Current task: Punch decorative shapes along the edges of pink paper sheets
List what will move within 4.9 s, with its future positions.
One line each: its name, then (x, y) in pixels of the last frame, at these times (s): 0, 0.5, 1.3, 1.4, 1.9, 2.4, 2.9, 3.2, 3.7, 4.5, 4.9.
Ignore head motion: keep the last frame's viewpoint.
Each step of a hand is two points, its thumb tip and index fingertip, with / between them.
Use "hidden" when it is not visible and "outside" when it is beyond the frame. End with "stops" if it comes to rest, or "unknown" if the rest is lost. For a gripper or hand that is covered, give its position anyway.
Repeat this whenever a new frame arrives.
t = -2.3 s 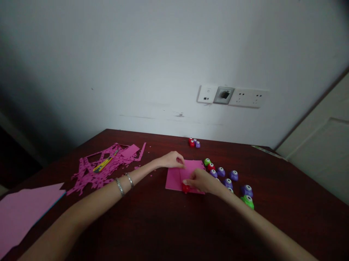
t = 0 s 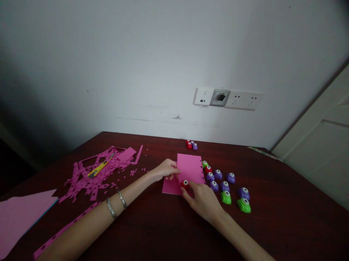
pink paper sheet with punched edges: (190, 168) (192, 163) (188, 157) (187, 156) (185, 163) (183, 168) (183, 163) (182, 164) (179, 172) (182, 175) (183, 180)
red craft punch: (185, 185) (188, 182) (188, 182) (187, 182) (218, 160) (247, 178) (246, 181) stops
left hand: (182, 172)/(179, 175) (183, 168)/(181, 171) (180, 162)/(178, 164) (179, 161)/(178, 163) (175, 167)/(173, 167) (173, 170)/(170, 171) (172, 166)/(170, 167) (172, 168)/(170, 169) (172, 166)/(170, 168) (174, 160)/(176, 160) (170, 168)/(174, 162)
right hand: (185, 188)/(188, 193) (187, 184)/(191, 190) (187, 184)/(191, 191) (187, 184)/(191, 191) (214, 163)/(222, 173) (245, 177)/(249, 185) (246, 174)/(253, 188) (214, 173)/(220, 184) (206, 154)/(206, 157) (193, 147)/(195, 145) (192, 148)/(196, 149)

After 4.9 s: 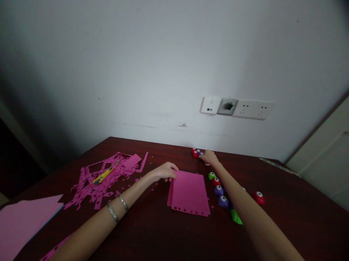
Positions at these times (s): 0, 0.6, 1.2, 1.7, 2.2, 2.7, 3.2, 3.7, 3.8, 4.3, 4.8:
pink paper sheet with punched edges: (190, 192) (181, 185) (182, 191) (186, 180) (188, 172) stops
purple craft punch: (202, 155) (216, 170) (219, 198) (222, 198) (220, 196) (219, 197) (217, 198) (214, 197) (214, 197) (216, 194) (216, 193)
left hand: (176, 179)/(180, 172) (170, 175)/(173, 175) (173, 180)/(169, 183) (174, 176)/(170, 177) (178, 173)/(174, 175) (180, 174)/(178, 177) stops
right hand: (198, 157)/(202, 158) (213, 170)/(213, 170) (216, 197)/(215, 193) (221, 200)/(221, 199) (218, 198)/(222, 200) (215, 198)/(220, 203) (214, 198)/(218, 204) (212, 198)/(216, 200) (212, 198)/(217, 200) (213, 195)/(218, 198) (213, 196)/(218, 197)

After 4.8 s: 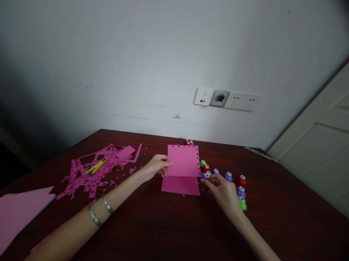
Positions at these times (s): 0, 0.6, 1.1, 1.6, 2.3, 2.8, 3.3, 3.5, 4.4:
pink paper sheet with punched edges: (183, 160) (183, 160) (183, 160) (184, 160) (185, 160) (185, 161) (182, 168) (182, 171) (182, 174)
purple craft punch: (206, 175) (205, 175) (205, 177) (205, 176) (205, 177) (202, 178) (197, 183) (197, 183) (195, 186)
left hand: (174, 164)/(171, 165) (174, 164)/(171, 164) (174, 164)/(171, 165) (175, 164)/(172, 165) (176, 164)/(175, 164) (176, 165)/(174, 166) (175, 172)/(173, 171) (174, 175)/(172, 173) (177, 170)/(175, 162)
right hand: (203, 179)/(207, 180) (203, 179)/(208, 181) (203, 179)/(207, 180) (204, 179)/(208, 181) (203, 180)/(207, 180) (201, 180)/(204, 180) (197, 184)/(201, 187) (198, 185)/(202, 188) (198, 191)/(200, 193)

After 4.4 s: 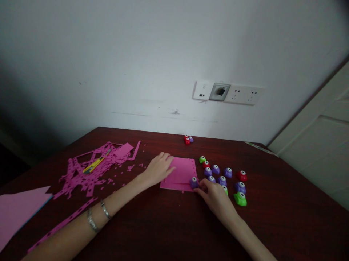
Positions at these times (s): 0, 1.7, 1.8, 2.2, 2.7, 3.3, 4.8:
purple craft punch: (194, 183) (194, 184) (194, 184) (194, 184) (194, 184) (193, 184) (211, 193)
left hand: (175, 168)/(174, 159) (195, 173)/(186, 180) (198, 176)/(188, 183) (200, 181)/(188, 185) (201, 181)/(186, 184) (183, 174)/(182, 169) (183, 176)/(182, 169)
right hand: (197, 188)/(199, 190) (191, 179)/(203, 190) (190, 180)/(202, 189) (193, 182)/(199, 186) (194, 182)/(198, 184) (191, 181)/(201, 187) (203, 202)/(205, 202)

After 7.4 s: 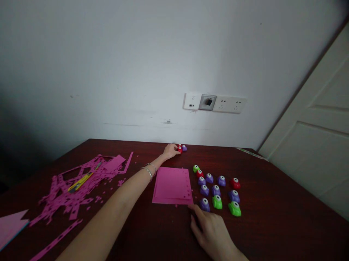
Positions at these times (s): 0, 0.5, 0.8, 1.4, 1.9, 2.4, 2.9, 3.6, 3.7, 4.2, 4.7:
pink paper sheet with punched edges: (174, 183) (174, 183) (174, 183) (174, 183) (174, 183) (174, 183) (172, 183) (173, 183) (173, 183) (169, 178) (172, 175)
red craft punch: (179, 149) (172, 165) (169, 183) (172, 192) (172, 190) (184, 199) (184, 199) (187, 196) (187, 197) (188, 197) (191, 194)
left hand: (181, 153)/(180, 151) (173, 168)/(173, 164) (169, 186)/(169, 176) (171, 195)/(174, 186) (170, 193)/(173, 185) (160, 174)/(159, 172) (161, 175)/(160, 170) (163, 173)/(163, 171) (163, 171)/(162, 171) (160, 165)/(159, 168) (160, 164)/(160, 166)
right hand: (195, 217)/(188, 208) (195, 220)/(188, 212) (194, 217)/(189, 214) (174, 191)/(179, 193) (173, 189)/(179, 195) (187, 199)/(189, 202) (186, 203)/(189, 209) (189, 203)/(190, 206) (189, 203)/(190, 206) (187, 203)/(189, 206) (192, 197)/(196, 206)

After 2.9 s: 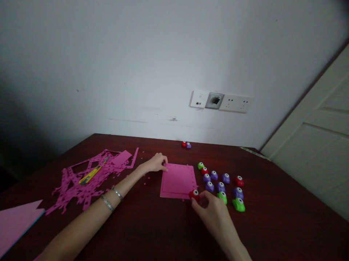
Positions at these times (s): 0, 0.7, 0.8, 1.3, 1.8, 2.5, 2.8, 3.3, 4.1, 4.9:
pink paper sheet with punched edges: (179, 179) (180, 179) (180, 178) (177, 174) (180, 171) (181, 172) (181, 172) (181, 172) (182, 176) (182, 178)
red craft punch: (195, 194) (197, 194) (197, 194) (198, 194) (201, 190) (203, 190) (202, 190) (203, 190) (200, 192) (195, 193)
left hand: (168, 171)/(167, 166) (170, 169)/(169, 167) (170, 167)/(169, 167) (167, 161)/(166, 164) (168, 160)/(167, 163) (167, 162)/(167, 163) (167, 162)/(167, 164) (168, 162)/(167, 164) (170, 164)/(169, 166) (170, 167)/(169, 169)
right hand: (195, 197)/(197, 204) (197, 197)/(197, 201) (197, 198)/(198, 201) (196, 197)/(196, 201) (200, 193)/(203, 201) (200, 191)/(204, 200) (201, 192)/(204, 201) (201, 192)/(206, 201) (198, 194)/(201, 201) (194, 195)/(196, 202)

